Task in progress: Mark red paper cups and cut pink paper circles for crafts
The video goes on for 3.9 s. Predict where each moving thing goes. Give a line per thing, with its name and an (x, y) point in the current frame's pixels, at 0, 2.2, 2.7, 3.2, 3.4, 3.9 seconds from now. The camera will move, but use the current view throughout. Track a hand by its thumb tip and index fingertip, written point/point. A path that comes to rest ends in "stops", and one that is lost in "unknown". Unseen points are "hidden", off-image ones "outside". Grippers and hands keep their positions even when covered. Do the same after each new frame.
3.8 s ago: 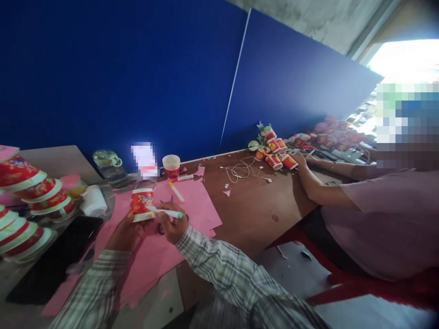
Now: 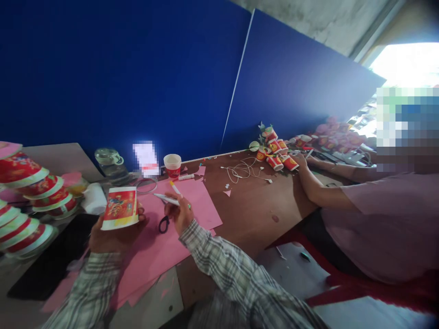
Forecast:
white marker with green end: (167, 199) (152, 224) (153, 221) stops
right hand: (180, 196)/(166, 196) (147, 230)/(138, 221) (150, 228)/(141, 220) (151, 226)/(144, 216) (151, 228)/(142, 218) (151, 225)/(145, 215)

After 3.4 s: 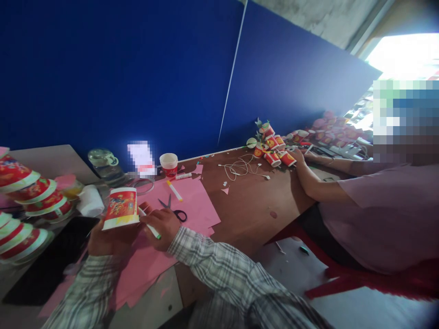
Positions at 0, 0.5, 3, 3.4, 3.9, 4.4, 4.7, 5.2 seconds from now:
red patterned paper cup: (121, 207) (125, 209) (100, 206) (118, 206) (122, 206) (123, 206) stops
white marker with green end: (149, 223) (151, 222) (139, 225) stops
white marker with yellow end: (174, 190) (174, 190) (152, 189) (166, 186) (173, 189) (162, 200) (164, 200) (165, 204)
left hand: (104, 216)/(129, 201) (107, 218)/(136, 203) (92, 217)/(115, 201) (108, 217)/(122, 202) (111, 217)/(125, 201) (111, 215)/(126, 201) stops
right hand: (147, 229)/(138, 219) (148, 226)/(141, 216) (166, 200)/(160, 192) (176, 193)/(179, 195) (182, 189)/(184, 193) (176, 190)/(170, 193) (172, 196)/(171, 198) (161, 205)/(162, 203)

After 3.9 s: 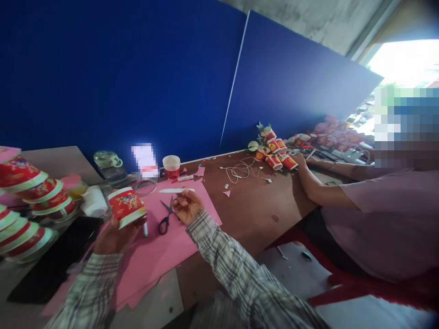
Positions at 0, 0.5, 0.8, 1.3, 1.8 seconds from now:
white marker with yellow end: (176, 190) (165, 201) (167, 201) (168, 205) (170, 205)
right hand: (184, 190)/(187, 195) (179, 192)/(173, 195) (175, 197)/(174, 199) (164, 206)/(165, 204) (166, 205)/(161, 204)

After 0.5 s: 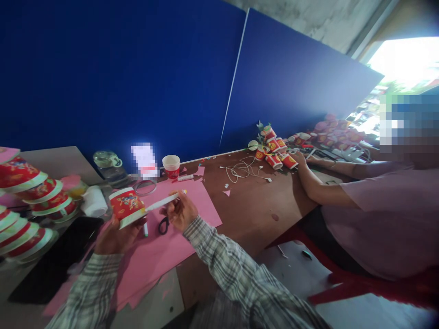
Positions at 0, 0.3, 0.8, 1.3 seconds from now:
right hand: (179, 192)/(173, 195) (175, 197)/(174, 199) (164, 206)/(165, 204) (166, 205)/(161, 204)

